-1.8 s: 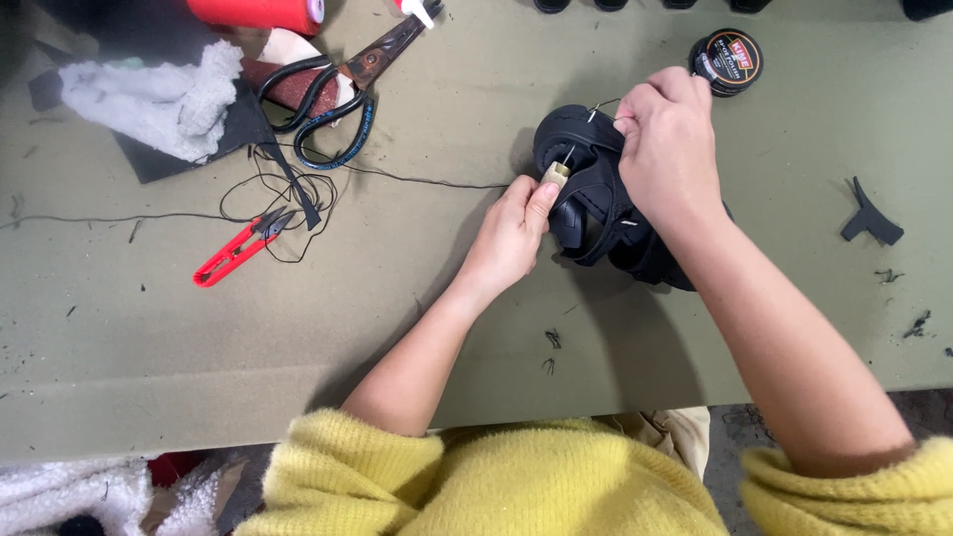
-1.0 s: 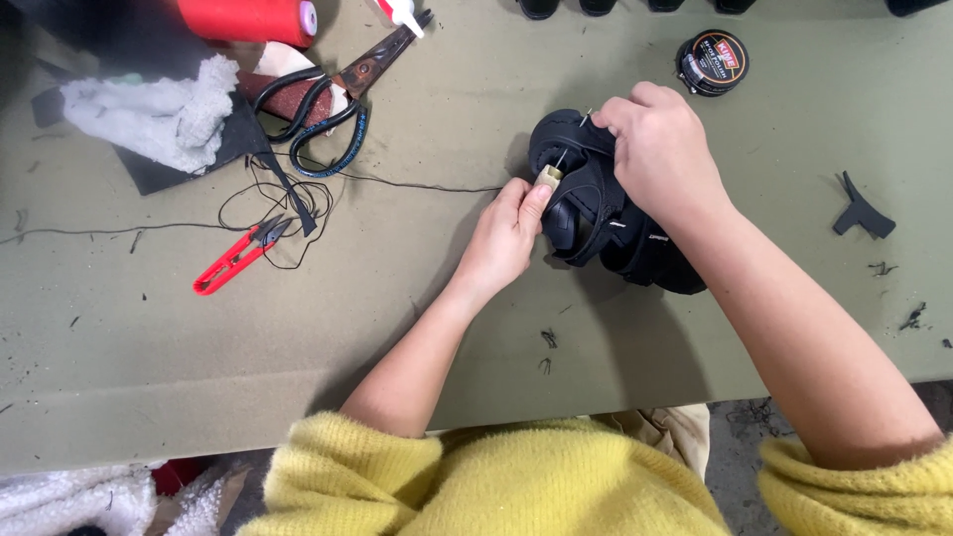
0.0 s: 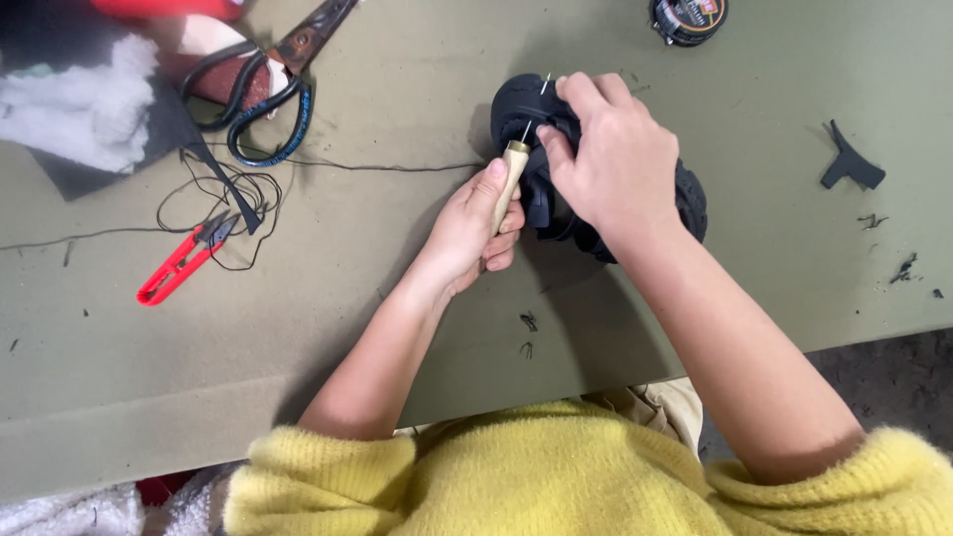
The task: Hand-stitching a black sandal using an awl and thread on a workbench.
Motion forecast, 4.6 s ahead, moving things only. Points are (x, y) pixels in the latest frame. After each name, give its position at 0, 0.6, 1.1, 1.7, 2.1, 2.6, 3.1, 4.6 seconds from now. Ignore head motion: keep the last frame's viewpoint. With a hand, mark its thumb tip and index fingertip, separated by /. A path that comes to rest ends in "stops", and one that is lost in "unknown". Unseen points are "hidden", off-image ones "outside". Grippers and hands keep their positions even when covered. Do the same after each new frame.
wooden-handled awl: (512, 167) (510, 168) (511, 179) (511, 183) (506, 181) (513, 182) (506, 183) (516, 187)
left hand: (501, 154)/(515, 199) (511, 178)/(496, 204) (494, 170)/(518, 209) (492, 176)/(520, 216) (506, 194)/(492, 217) (492, 177)/(519, 215) (511, 199)/(493, 215) (492, 189)/(521, 222)

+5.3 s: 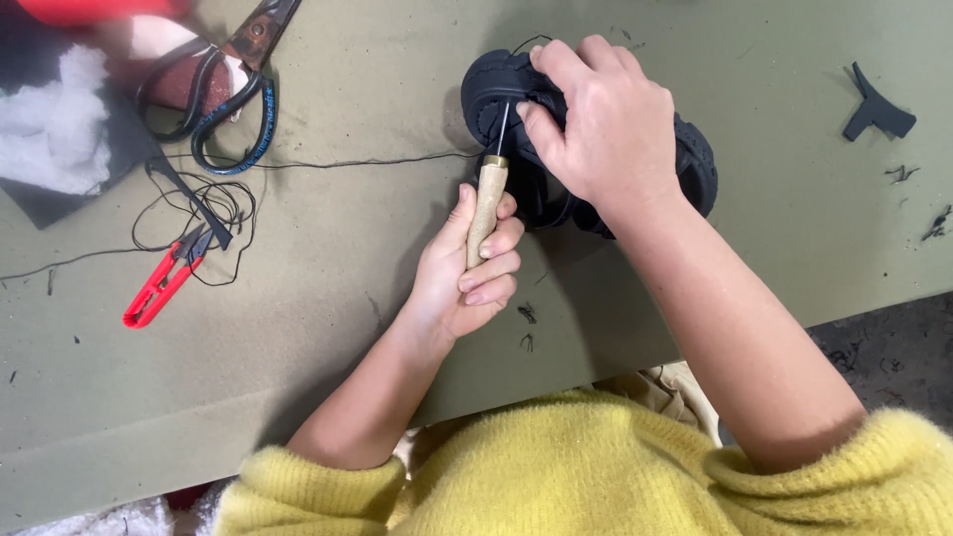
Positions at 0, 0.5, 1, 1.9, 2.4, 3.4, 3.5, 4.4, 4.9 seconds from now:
left hand: (466, 183)/(497, 218) (471, 183)/(508, 220) (488, 193)/(496, 226) (469, 192)/(502, 222) (488, 199)/(495, 235) (484, 204)/(496, 237) (485, 204)/(497, 238) (483, 204)/(498, 236) (479, 199)/(495, 232)
right hand: (529, 106)/(541, 67) (530, 108)/(546, 65) (532, 106)/(545, 64) (532, 102)/(548, 65) (543, 94)/(558, 57) (544, 93)/(557, 51) (543, 94)/(557, 50) (544, 96)/(556, 47) (525, 100)/(554, 57)

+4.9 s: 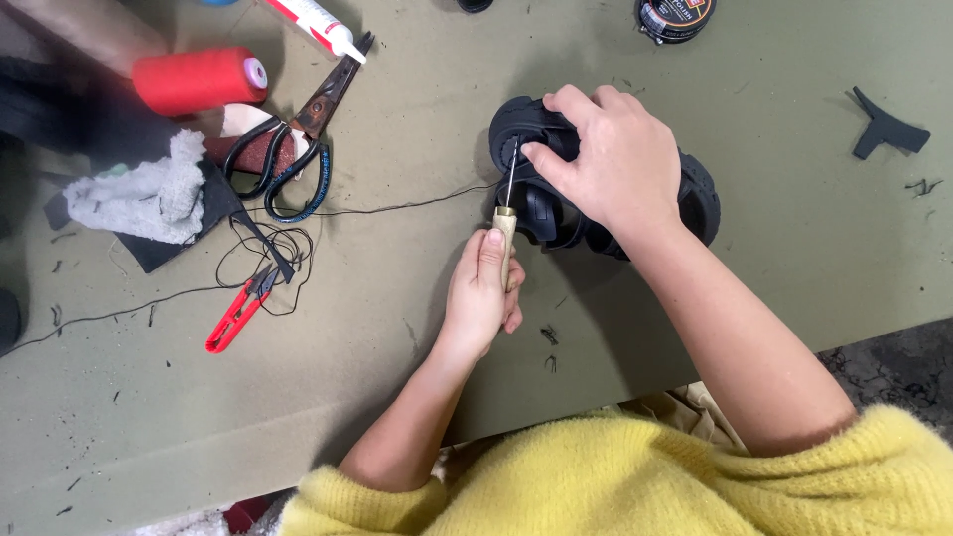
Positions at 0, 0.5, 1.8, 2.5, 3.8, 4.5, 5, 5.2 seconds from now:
wooden-handled awl: (503, 228) (497, 226) (501, 227) (457, 223) (416, 298) (395, 341) stops
long black thread: (402, 207) (402, 207) (402, 207) (402, 207) (402, 207) (382, 222) stops
left hand: (494, 230)/(511, 259) (490, 230)/(509, 256) (490, 224)/(509, 257) (451, 228)/(449, 253) (419, 310)/(412, 288) (510, 167)/(507, 169) (505, 174)/(509, 179) (498, 170)/(502, 179)
right hand: (530, 146)/(553, 109) (535, 139)/(554, 111) (534, 139)/(554, 112) (538, 146)/(551, 116) (544, 156)/(558, 115) (543, 163)/(559, 115) (536, 167)/(552, 119) (524, 167)/(553, 123)

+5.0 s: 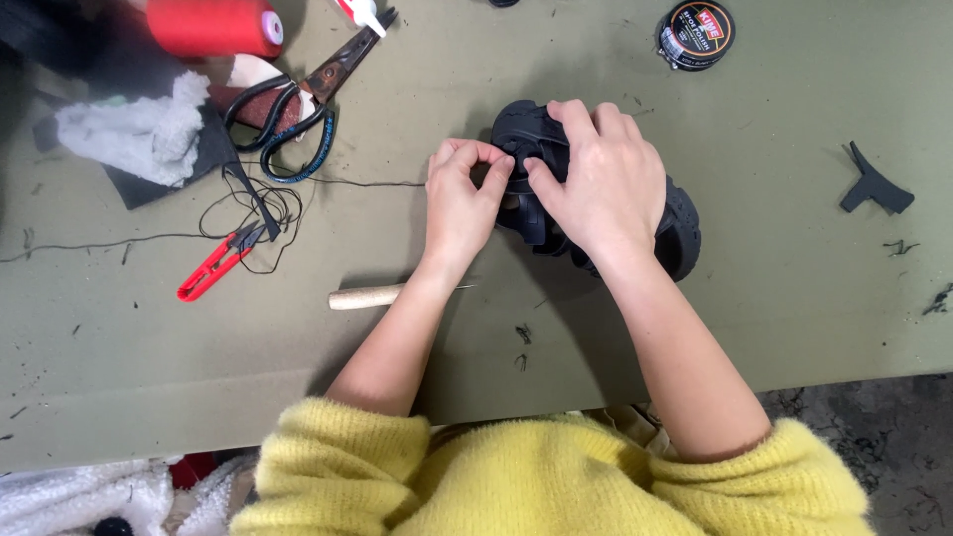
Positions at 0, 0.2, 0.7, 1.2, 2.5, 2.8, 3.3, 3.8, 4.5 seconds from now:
left hand: (505, 160)/(508, 167) (498, 156)/(501, 165) (502, 155)/(506, 162) (497, 150)/(498, 155) (495, 157)/(499, 149) (498, 151)/(502, 157) (483, 148)/(489, 172) (487, 167)/(493, 171) (479, 155)/(484, 173)
right hand: (536, 159)/(558, 113) (524, 157)/(559, 118) (514, 155)/(559, 115) (519, 150)/(555, 122) (525, 150)/(555, 119) (530, 152)/(554, 118) (531, 160)/(548, 128) (525, 155)/(553, 125) (527, 164)/(544, 130)

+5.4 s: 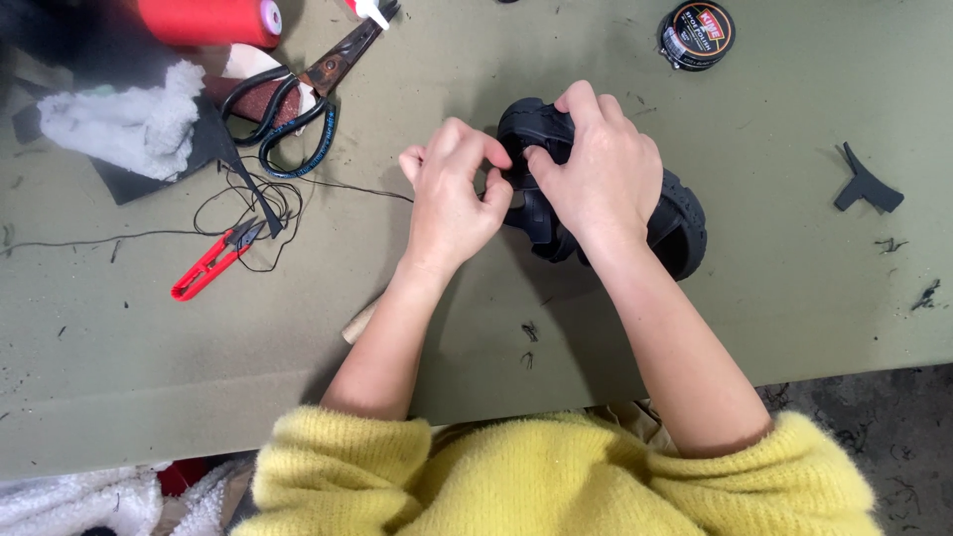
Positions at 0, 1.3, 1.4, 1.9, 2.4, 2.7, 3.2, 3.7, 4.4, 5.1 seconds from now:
black sandal: (593, 194) (594, 194) (593, 194) (592, 193) (576, 209) (584, 206) (583, 200) (592, 205) (574, 195) (567, 189)
wooden-handled awl: (357, 325) (357, 325) (357, 325) (357, 325) (357, 325) (357, 325) (344, 239) (358, 241) (352, 266) (352, 266)
long black thread: (372, 191) (396, 126) (391, 141) (375, 173) (390, 175) (456, 184) (391, 167) (401, 160) (381, 170) (374, 168)
left hand: (487, 183)/(504, 168) (177, 124)/(191, 135) (89, 162)/(75, 146) (13, 190)/(35, 142) (495, 193)/(459, 72) (459, 200)/(426, 93) (352, 257)/(288, 191) (353, 231)/(337, 228) (529, 177)/(516, 98) (528, 171)/(509, 99)
right hand: (536, 149)/(566, 117) (538, 148)/(566, 119) (538, 145)/(567, 118) (534, 147)/(565, 116) (552, 156)/(557, 105) (555, 137)/(553, 122) (605, 88)/(599, 99) (567, 151)/(554, 131) (548, 110)/(539, 113) (529, 109)/(531, 122)

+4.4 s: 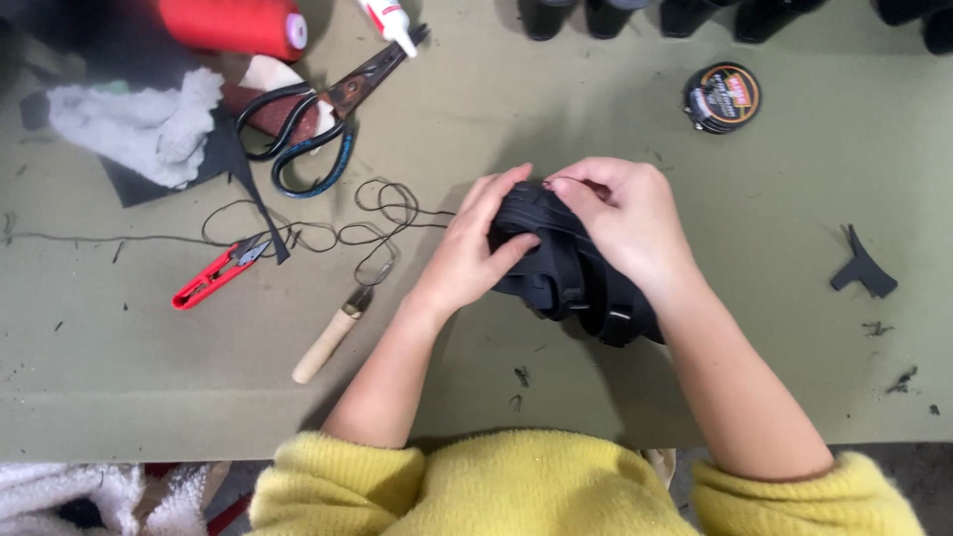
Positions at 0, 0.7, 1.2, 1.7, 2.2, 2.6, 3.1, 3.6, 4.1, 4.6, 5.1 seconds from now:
right hand: (560, 183)/(551, 182) (541, 178)/(542, 192) (547, 161)/(539, 187) (538, 137)/(560, 174) (515, 151)/(519, 172) (538, 102)/(545, 137) (564, 100)/(565, 134) (772, 38)/(751, 58) (807, 62)/(779, 94) (859, 296)/(831, 291) (618, 253)/(643, 180)

